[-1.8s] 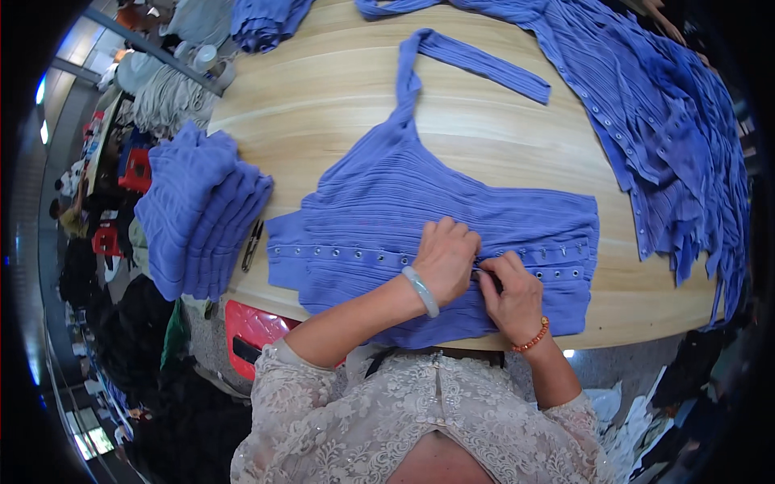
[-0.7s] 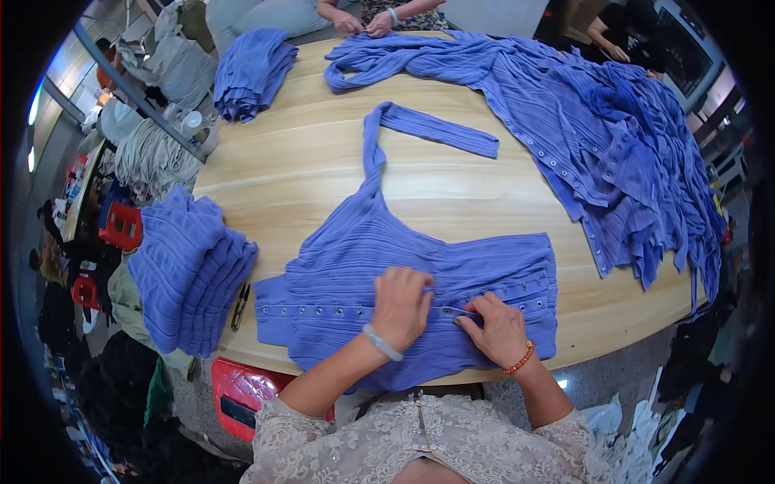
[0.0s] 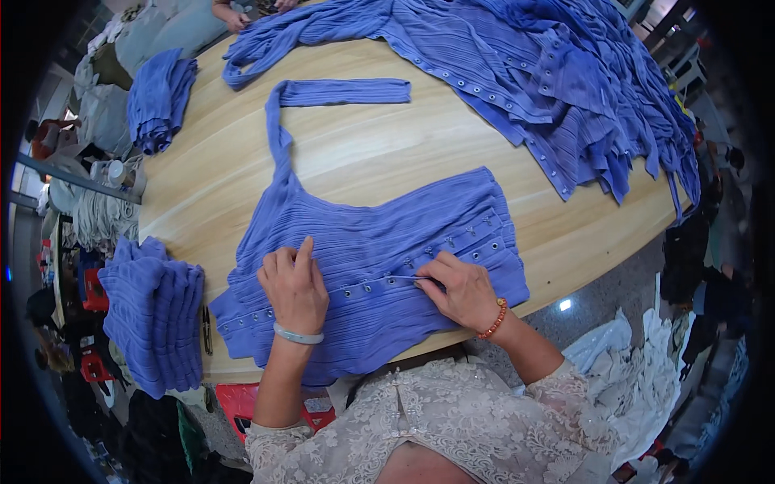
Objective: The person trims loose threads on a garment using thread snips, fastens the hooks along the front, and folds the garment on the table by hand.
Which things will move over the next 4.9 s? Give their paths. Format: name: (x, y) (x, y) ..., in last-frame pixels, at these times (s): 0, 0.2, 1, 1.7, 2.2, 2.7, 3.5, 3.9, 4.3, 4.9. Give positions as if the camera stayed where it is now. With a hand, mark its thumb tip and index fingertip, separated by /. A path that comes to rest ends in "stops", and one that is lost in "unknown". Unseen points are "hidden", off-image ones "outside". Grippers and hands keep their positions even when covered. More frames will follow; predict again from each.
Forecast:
blue ribbed cardigan with hooks: (369, 281) (374, 271) (360, 273) (349, 273) (345, 283) (377, 276) (359, 276) (356, 267) (352, 272) (372, 269)
left hand: (311, 262)/(311, 241) (392, 272)/(394, 248) (408, 256)/(408, 246) (416, 245)/(415, 236) (419, 251)/(413, 240) (401, 257)/(398, 245) (424, 249)/(417, 238) (426, 246)/(420, 234) (426, 248)/(423, 237) (432, 240)/(428, 223)
right hand: (422, 282)/(425, 276) (421, 279)/(423, 273) (419, 271)/(422, 264) (429, 254)/(437, 250) (421, 264)/(429, 255) (432, 274)/(440, 264) (435, 263)/(440, 257) (433, 255)/(441, 248) (434, 257)/(442, 251) (459, 263)/(464, 254)

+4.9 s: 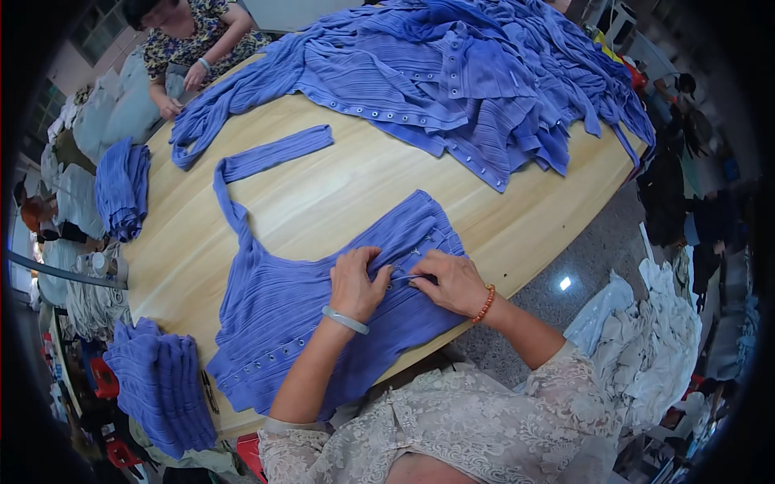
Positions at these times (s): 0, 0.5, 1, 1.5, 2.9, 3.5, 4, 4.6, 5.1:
blue ribbed cardigan with hooks: (337, 309) (343, 306) (326, 314) (347, 306) (348, 308) (353, 309) (351, 308) (357, 310) (353, 298)
left hand: (385, 269)/(377, 255) (389, 271)/(387, 257) (397, 273)/(386, 268) (389, 257)/(384, 240) (409, 253)/(403, 251) (424, 247)/(418, 243) (399, 244)/(394, 230) (295, 266)/(295, 263) (300, 257)/(294, 240)
right hand: (414, 283)/(417, 274) (407, 277)/(412, 271) (405, 278)/(412, 271) (427, 276)/(428, 269) (437, 270)/(443, 262) (437, 258)/(441, 253) (450, 255)/(460, 253) (411, 207)/(415, 206) (382, 172)/(385, 170)

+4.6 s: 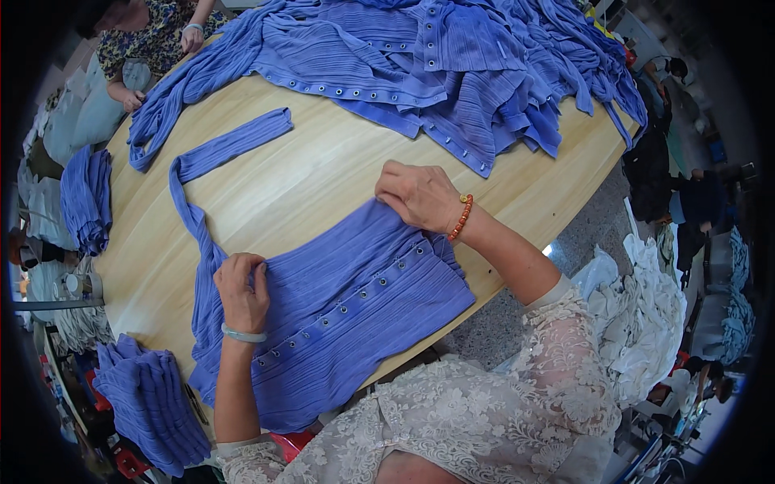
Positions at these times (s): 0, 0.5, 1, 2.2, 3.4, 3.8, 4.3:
blue ribbed cardigan with hooks: (329, 312) (324, 296) (314, 309) (298, 286) (283, 306) (277, 314) (276, 311)
left hand: (260, 268)/(258, 264) (263, 257)/(254, 241) (454, 303)/(444, 255) (193, 226)/(193, 219) (292, 369)/(242, 343) (266, 388)/(222, 369) (274, 387)/(232, 366)
right hand: (382, 194)/(386, 192) (348, 154)/(351, 152) (338, 207)/(338, 191) (319, 152)/(326, 146) (389, 234)/(375, 197) (384, 238)/(369, 204) (386, 374)/(380, 378)

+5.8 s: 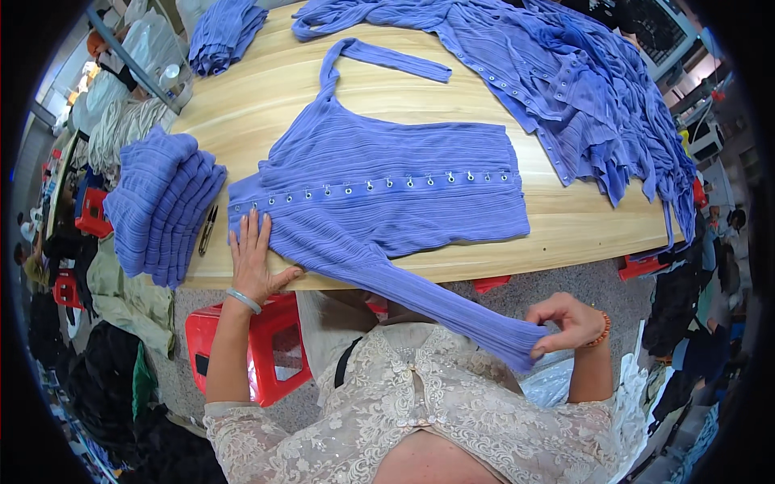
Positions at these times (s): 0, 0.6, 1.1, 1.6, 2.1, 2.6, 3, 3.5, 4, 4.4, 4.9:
blue ribbed cardigan with hooks: (369, 188) (375, 189) (400, 180) (420, 176) (400, 178) (384, 188) (368, 185) (377, 189) (371, 199) (368, 198) (376, 171)
left hand: (301, 273)/(264, 215) (310, 274)/(275, 217) (375, 290)/(377, 261) (361, 260)/(364, 234) (363, 258)/(370, 229) (372, 260)/(378, 231) (336, 279)/(339, 247) (311, 279)/(301, 247) (299, 154)/(289, 128) (297, 157)/(293, 145) (288, 151)/(285, 141)
right hand: (532, 358)/(532, 342) (599, 325)/(591, 307) (571, 167)/(557, 167) (548, 168)/(531, 143) (550, 172)/(557, 163) (593, 161)/(605, 160) (490, 153)/(484, 141) (444, 231)/(434, 200) (414, 98)/(417, 92) (414, 45)/(415, 47) outside

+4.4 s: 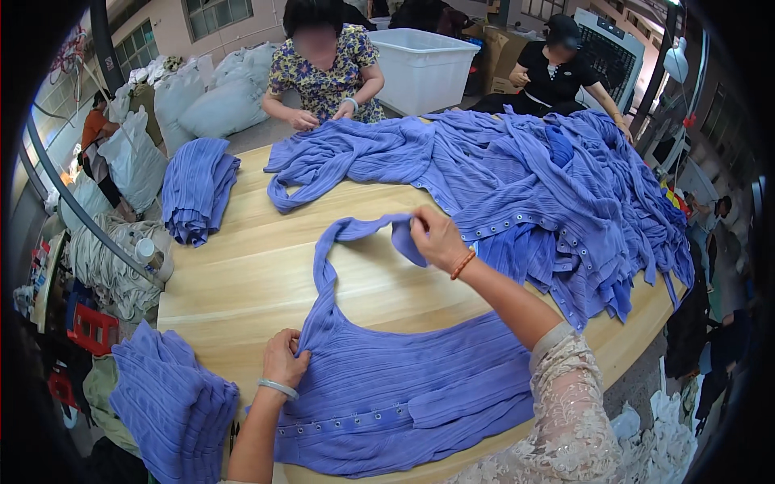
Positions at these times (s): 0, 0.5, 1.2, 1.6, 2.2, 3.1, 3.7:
blue ribbed cardigan with hooks: (394, 399) (408, 404) (423, 404) (419, 400) (420, 395) (438, 389) (401, 397)
left hand: (307, 354)/(299, 341) (300, 361)/(296, 355) (313, 418)/(306, 405) (295, 454)/(286, 441) (419, 428)/(420, 408) (416, 349)/(415, 336) (305, 437)/(265, 418)
right hand: (412, 219)/(413, 218) (571, 136)/(569, 133) (549, 284)/(545, 267) (413, 364)/(392, 349) (493, 330)/(480, 319) (489, 307)/(479, 306) (483, 358)/(474, 332)

